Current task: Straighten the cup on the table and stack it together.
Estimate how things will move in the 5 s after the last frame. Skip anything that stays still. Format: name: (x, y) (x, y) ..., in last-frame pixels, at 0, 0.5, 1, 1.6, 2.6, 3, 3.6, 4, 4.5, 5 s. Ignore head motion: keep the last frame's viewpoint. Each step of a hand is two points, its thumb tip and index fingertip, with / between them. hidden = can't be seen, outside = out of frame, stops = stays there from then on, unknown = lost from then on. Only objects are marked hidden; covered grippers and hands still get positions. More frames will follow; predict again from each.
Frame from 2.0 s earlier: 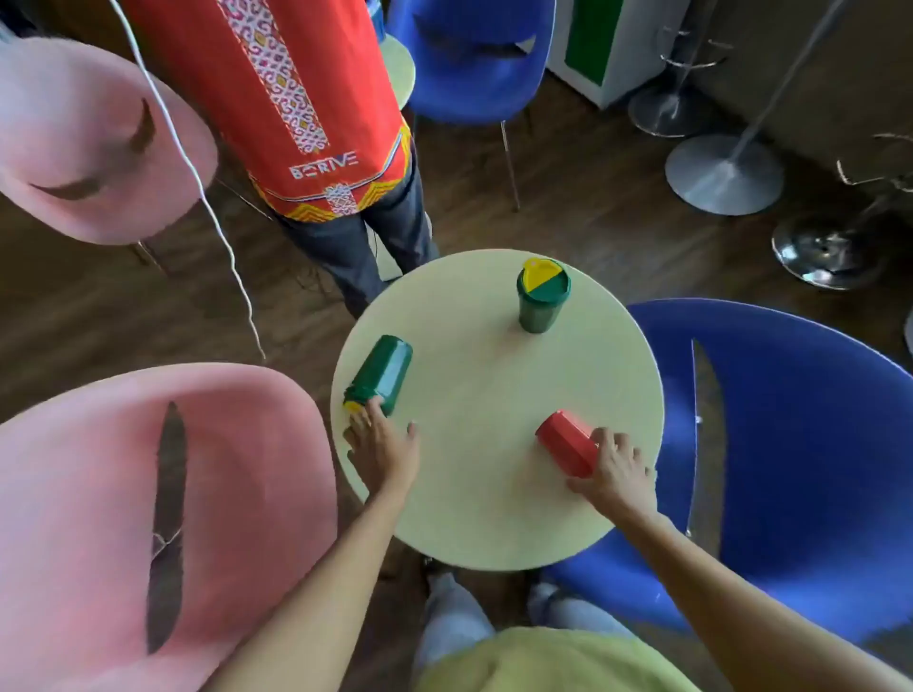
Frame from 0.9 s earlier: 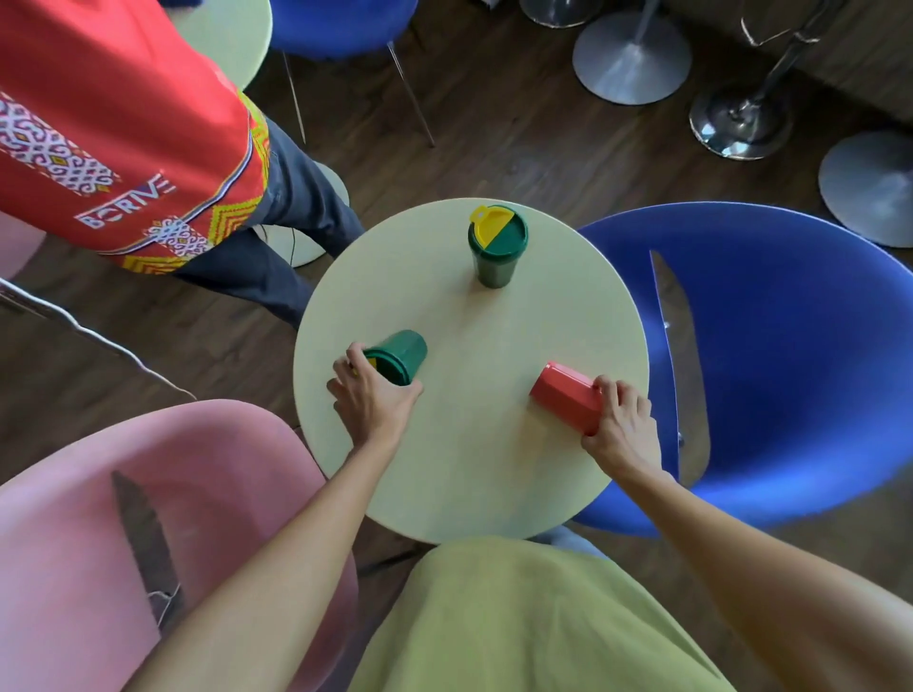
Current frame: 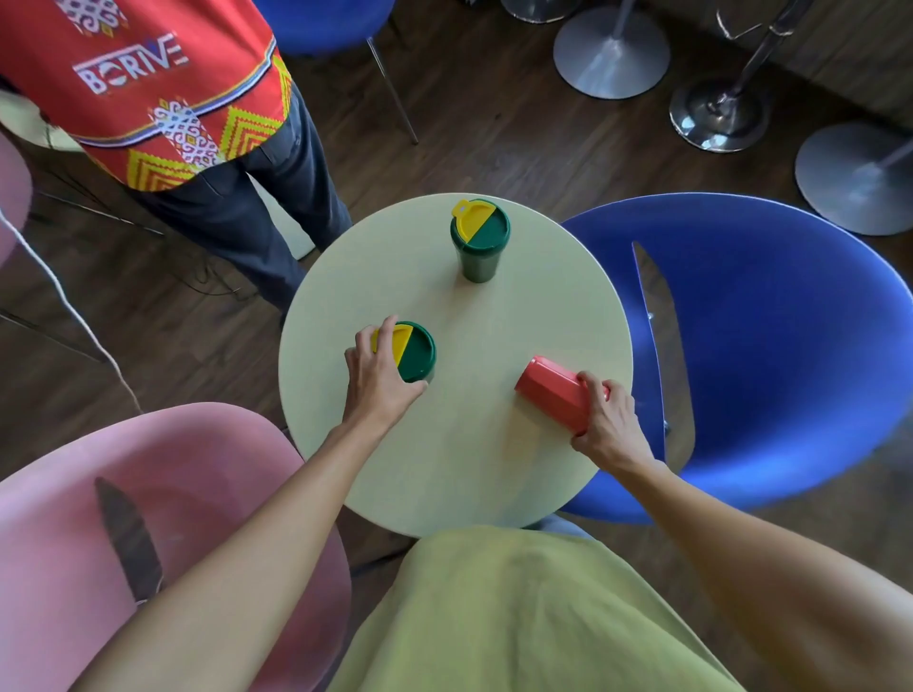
red cup with white flip lid: (556, 394) (532, 381) (507, 378) (466, 367) (465, 365) (473, 368) stops
green cup with yellow flip lid: (479, 240) (479, 240) (479, 240) (479, 240) (479, 240) (470, 241) (471, 255) (440, 300) (442, 306) (434, 312)
left hand: (422, 383)/(392, 319) (418, 387)/(388, 318) (410, 387)/(386, 316) (404, 388)/(390, 316) (419, 374)/(391, 317) (401, 357)/(381, 336) (404, 359)/(380, 333) (406, 358)/(381, 334) (405, 365)/(385, 336) (404, 370)/(381, 342)
right hand: (581, 439)/(581, 377) (527, 416)/(556, 349) (496, 419)/(503, 335) (453, 406)/(469, 337) (438, 374)/(477, 327) (451, 254)/(461, 210) (448, 266)/(449, 224) (414, 314)/(413, 271) (437, 296)/(417, 274) (439, 307)/(408, 283)

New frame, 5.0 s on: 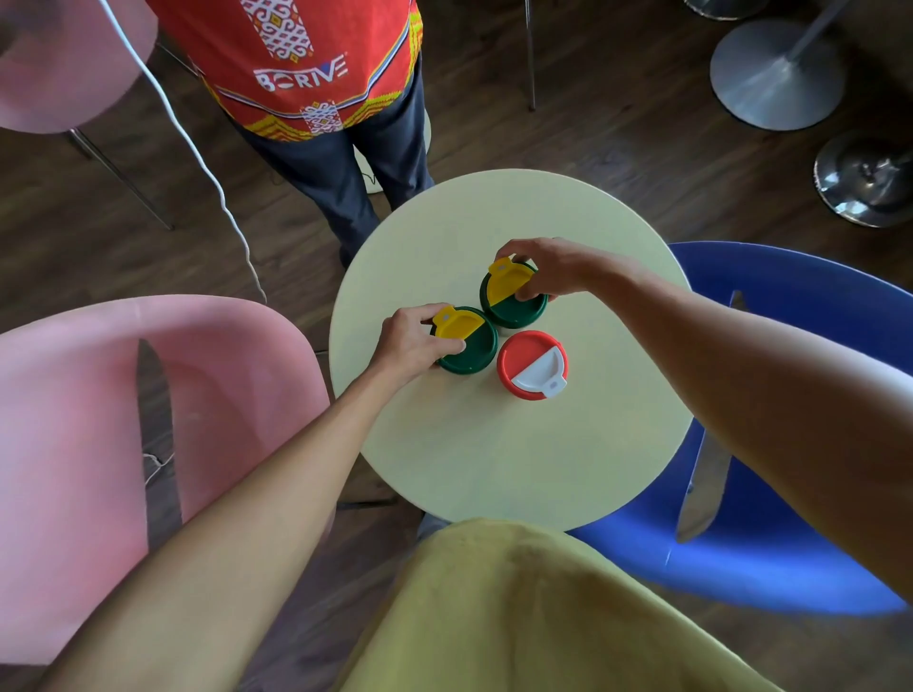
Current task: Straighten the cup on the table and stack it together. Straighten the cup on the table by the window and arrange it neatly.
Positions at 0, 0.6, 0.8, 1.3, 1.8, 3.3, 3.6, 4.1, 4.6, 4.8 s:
left hand: (465, 345)/(450, 308) (465, 345)/(450, 310) (453, 313)/(438, 289) (611, 347)/(626, 324) outside outside outside outside outside outside
right hand: (522, 294)/(498, 257) (519, 301)/(499, 261) (524, 291)/(519, 246) (691, 382)/(696, 351) outside outside unknown

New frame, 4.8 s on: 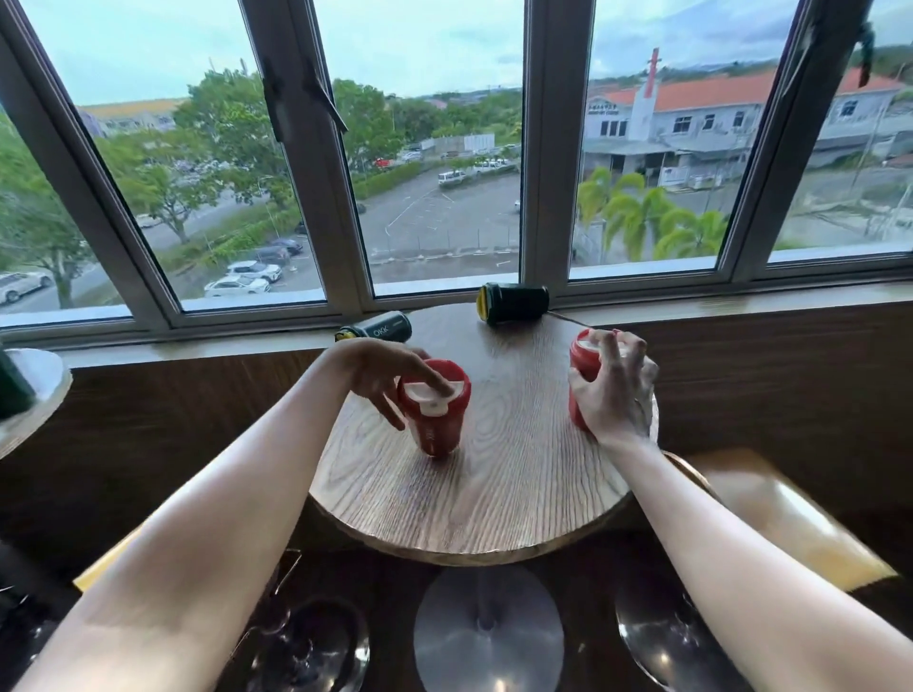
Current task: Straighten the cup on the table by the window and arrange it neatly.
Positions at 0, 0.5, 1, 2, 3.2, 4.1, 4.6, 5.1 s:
red cup with white flip lid: (434, 408) (433, 401) (431, 400) (446, 369) (447, 357) stops
red cup with white flip lid: (588, 378) (591, 380) (598, 378) (506, 363) stops
left hand: (448, 399)/(442, 380) (449, 353)/(433, 341) (439, 432)/(433, 379) (450, 401)/(438, 348) (412, 330)/(422, 312) (494, 315)/(470, 313) (533, 340)/(520, 330) (533, 341)/(519, 329)
right hand: (570, 373)/(593, 342) (569, 377)/(598, 337) (577, 410)/(611, 358) (494, 394)/(516, 355) (563, 363)/(557, 343) (518, 311)/(503, 292) (512, 310)/(509, 284) (510, 341)/(498, 311)

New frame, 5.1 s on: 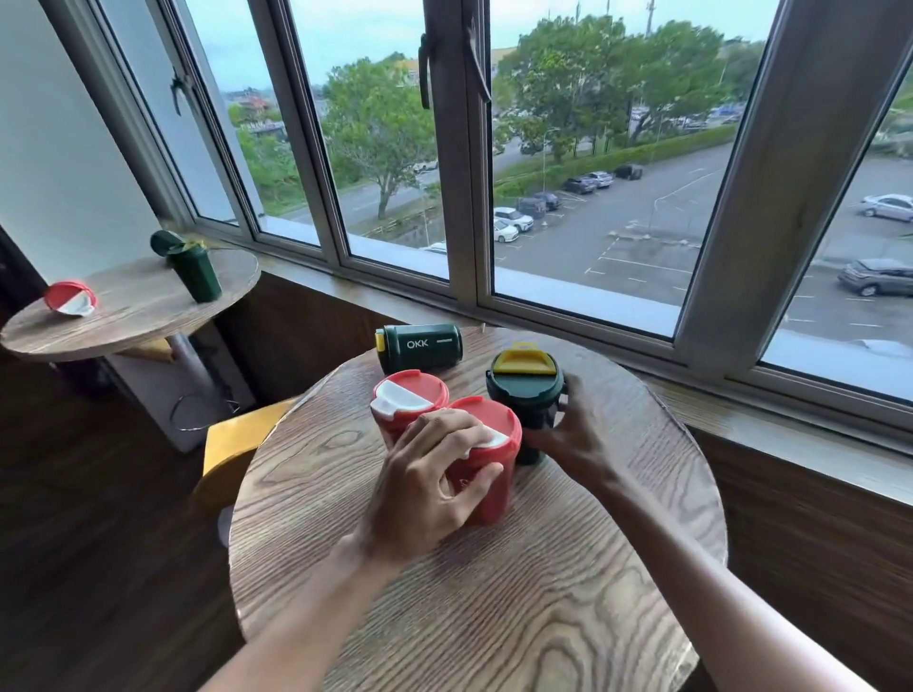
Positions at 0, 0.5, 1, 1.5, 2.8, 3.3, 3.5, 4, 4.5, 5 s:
green cup with yellow flip lid: (525, 399) (528, 402) (520, 402) (511, 401) (515, 392) (512, 387) stops
green cup with yellow flip lid: (419, 347) (419, 347) (419, 347) (419, 347) (419, 347) (421, 348) (424, 345) (444, 338) (452, 335) (441, 332)
left hand: (495, 461)/(488, 435) (495, 460)/(488, 433) (494, 458)/(486, 430) (494, 461)/(485, 431) (362, 342)/(364, 329) (403, 376)/(391, 324) (405, 370)/(397, 328) (462, 321)/(442, 290) (461, 308)/(451, 301) (446, 312)/(463, 302)
right hand: (504, 436)/(540, 382) (551, 412)/(541, 349) (523, 413)/(478, 360) (526, 418)/(482, 361) (477, 352)/(473, 334) (510, 370)/(514, 345) stops

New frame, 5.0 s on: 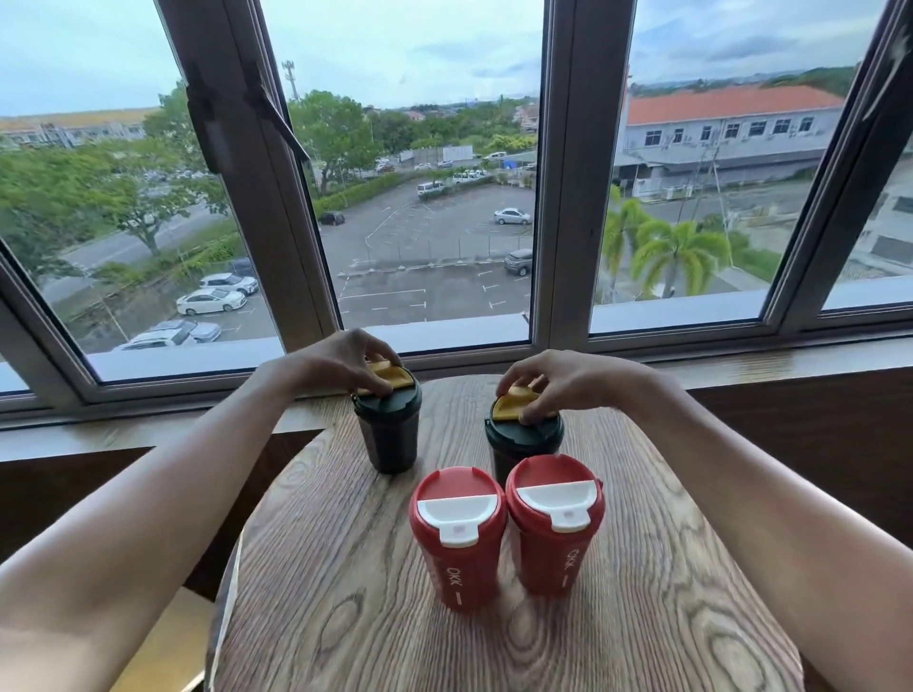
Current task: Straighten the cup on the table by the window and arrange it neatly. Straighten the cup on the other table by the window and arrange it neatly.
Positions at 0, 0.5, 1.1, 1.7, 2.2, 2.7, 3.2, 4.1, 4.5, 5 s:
green cup with yellow flip lid: (388, 418) (438, 437) (446, 440) (445, 443) (445, 443) hidden hidden hidden hidden hidden
left hand: (391, 393)/(403, 375) (441, 419)/(457, 393) (447, 428)/(460, 400) (410, 379)/(410, 367) outside unknown
right hand: (519, 417)/(496, 394) (520, 421)/(501, 389) (522, 421)/(500, 391) (496, 365)/(494, 356) (130, 524)/(124, 513) unknown

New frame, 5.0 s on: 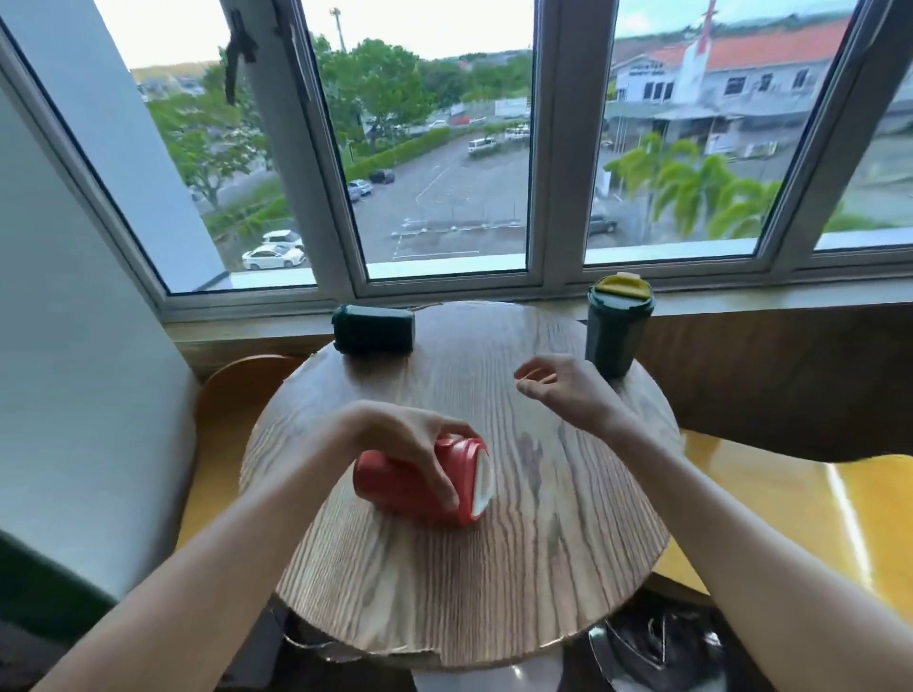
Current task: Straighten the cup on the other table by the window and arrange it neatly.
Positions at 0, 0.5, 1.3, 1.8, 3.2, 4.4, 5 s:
red cup with white flip lid: (425, 478) (439, 416) (419, 422) (427, 429) (441, 434) (445, 434) (447, 428)
green cup with yellow flip lid: (616, 327) (610, 330) (612, 327) (613, 327) (518, 349) (487, 381) (486, 377)
left hand: (456, 505)/(484, 449) (468, 430)/(466, 365) (433, 445)/(409, 370) (435, 472)/(428, 411) (453, 480)/(441, 421) (447, 476)/(433, 412) (454, 470)/(435, 401)
right hand: (517, 381)/(516, 374) (597, 293)/(607, 285) (613, 286)/(627, 274) (611, 287)/(625, 271) (505, 316)/(508, 314) (473, 351)/(475, 342) (473, 350)/(475, 341)

